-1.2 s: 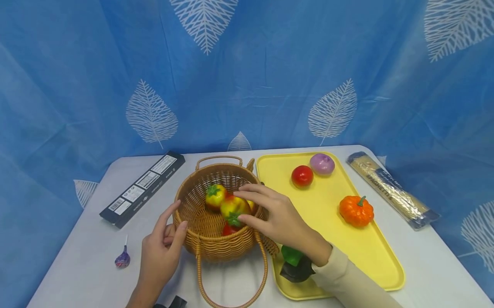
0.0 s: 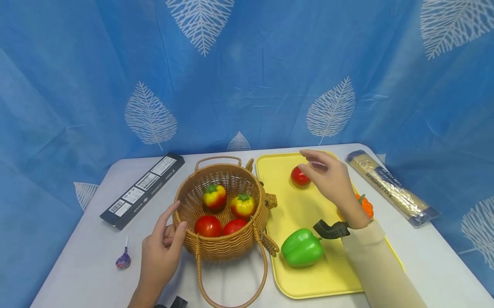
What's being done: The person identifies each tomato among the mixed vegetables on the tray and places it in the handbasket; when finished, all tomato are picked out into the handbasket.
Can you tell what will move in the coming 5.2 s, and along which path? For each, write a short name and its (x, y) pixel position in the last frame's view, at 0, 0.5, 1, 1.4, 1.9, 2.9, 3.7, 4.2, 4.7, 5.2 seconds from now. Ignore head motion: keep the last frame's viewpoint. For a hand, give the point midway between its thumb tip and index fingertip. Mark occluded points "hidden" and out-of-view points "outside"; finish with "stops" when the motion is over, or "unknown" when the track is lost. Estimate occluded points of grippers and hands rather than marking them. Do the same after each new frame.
red tomato: (301, 176) (301, 176) (301, 176) (301, 176) (301, 176) (300, 167) (288, 166) (277, 170) (267, 176) (254, 182)
right hand: (302, 160) (307, 163) (303, 168) (303, 171) (303, 171) (302, 164) (291, 163) (281, 169) (270, 176) (258, 184)

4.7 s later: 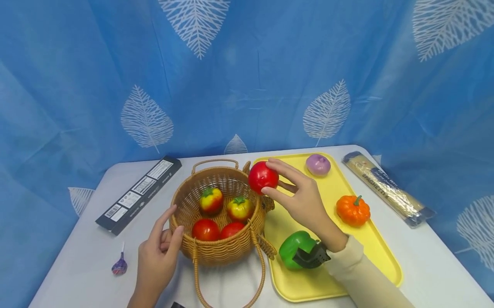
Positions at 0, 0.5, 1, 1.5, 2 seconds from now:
red tomato: (263, 178) (250, 185) (239, 195) (234, 196) (222, 192)
right hand: (267, 178) (254, 186) (240, 198) (234, 199) (234, 200)

